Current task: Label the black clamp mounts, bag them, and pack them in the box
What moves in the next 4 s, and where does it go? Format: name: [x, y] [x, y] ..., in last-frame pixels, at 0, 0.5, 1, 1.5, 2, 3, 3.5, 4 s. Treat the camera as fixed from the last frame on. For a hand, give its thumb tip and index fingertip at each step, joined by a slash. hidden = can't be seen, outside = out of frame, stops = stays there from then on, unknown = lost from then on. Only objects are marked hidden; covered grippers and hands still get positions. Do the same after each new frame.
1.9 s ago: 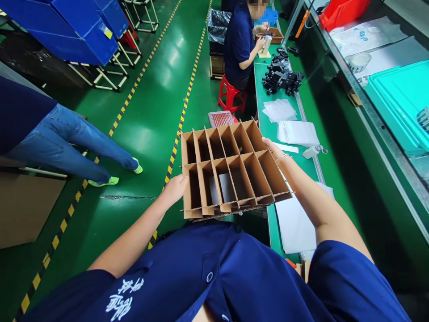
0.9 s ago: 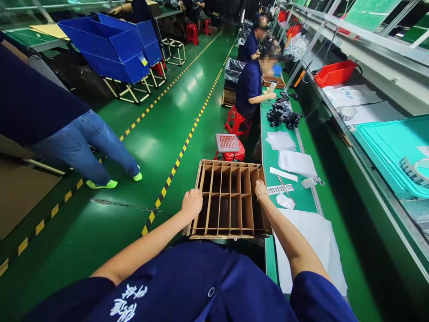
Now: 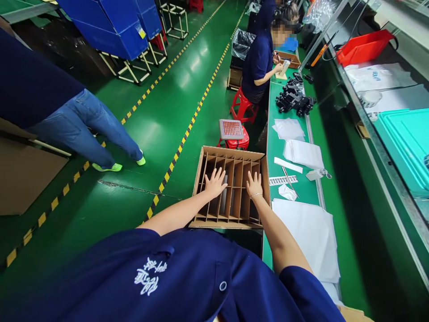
cardboard divider grid: [231, 189] [228, 190] [228, 191] [226, 192] stops
left hand: [226, 182]/[225, 170] [215, 169]/[211, 159] [219, 175]/[216, 166] unknown
right hand: [248, 182]/[249, 173] [247, 183]/[248, 172] [242, 183]/[245, 174] [237, 186]/[241, 179] [235, 188]/[238, 182] [227, 183]/[230, 180] unknown

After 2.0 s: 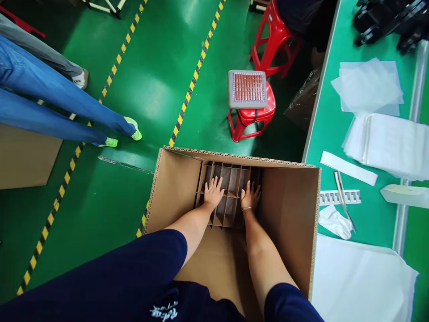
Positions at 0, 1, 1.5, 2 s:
right hand: [244, 190]/[249, 182] [227, 200]/[232, 194] unknown

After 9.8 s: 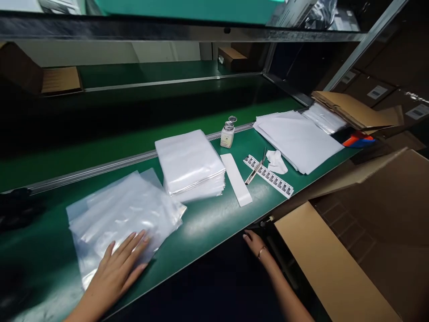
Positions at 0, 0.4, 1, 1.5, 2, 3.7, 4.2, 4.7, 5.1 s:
blank white backing paper strip: [236, 179] [237, 178] [163, 303] outside [101, 301] hidden hidden hidden hidden
strip of black printed labels: [269, 176] [269, 176] [269, 176] [269, 176] [269, 176] [269, 176] [266, 176] [279, 173] [292, 159]
left hand: [135, 265]/[144, 243] [165, 306]/[179, 286] outside outside outside unknown
right hand: [240, 232]/[239, 230] [242, 198]/[249, 196] outside outside [154, 253]/[168, 240] [188, 260]/[194, 251] [268, 182]/[272, 179] [275, 169]/[279, 173] [299, 154]/[296, 152]

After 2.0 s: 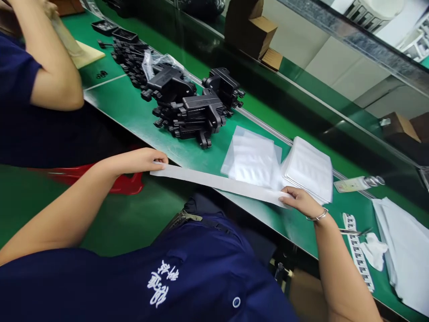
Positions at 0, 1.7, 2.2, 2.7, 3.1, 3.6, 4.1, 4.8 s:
strip of black printed labels: [358, 252] [358, 252] [355, 247] [379, 262] outside [414, 293] [346, 213] [361, 217]
small metal snips: [349, 232] [349, 232] [349, 232] [349, 232] [349, 232] [349, 232] [363, 220] [400, 235]
right hand: [279, 199]/[282, 200] [288, 225]/[283, 223] [361, 254]/[365, 257] [387, 255]/[386, 263] outside outside [341, 223]/[339, 217] [361, 227]/[358, 218]

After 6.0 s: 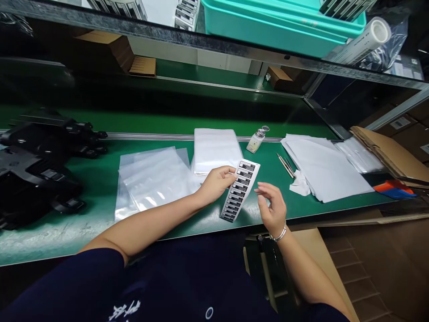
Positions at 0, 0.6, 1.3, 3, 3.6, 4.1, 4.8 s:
strip of black printed labels: [239, 190] [257, 182] [238, 181] [280, 195] [287, 188] [282, 184] [264, 183]
left hand: [243, 175]/[241, 177] [239, 174]/[240, 179] [240, 177]/[242, 167] [280, 194]/[273, 193] [275, 193]/[281, 191] [190, 186]/[188, 172] [203, 212]/[213, 192]
right hand: [260, 197]/[257, 189] [267, 188]/[263, 184] [248, 201]/[244, 200] [363, 287]/[350, 274] [286, 209]/[287, 205] [275, 200]/[274, 190] [161, 138]/[153, 138]

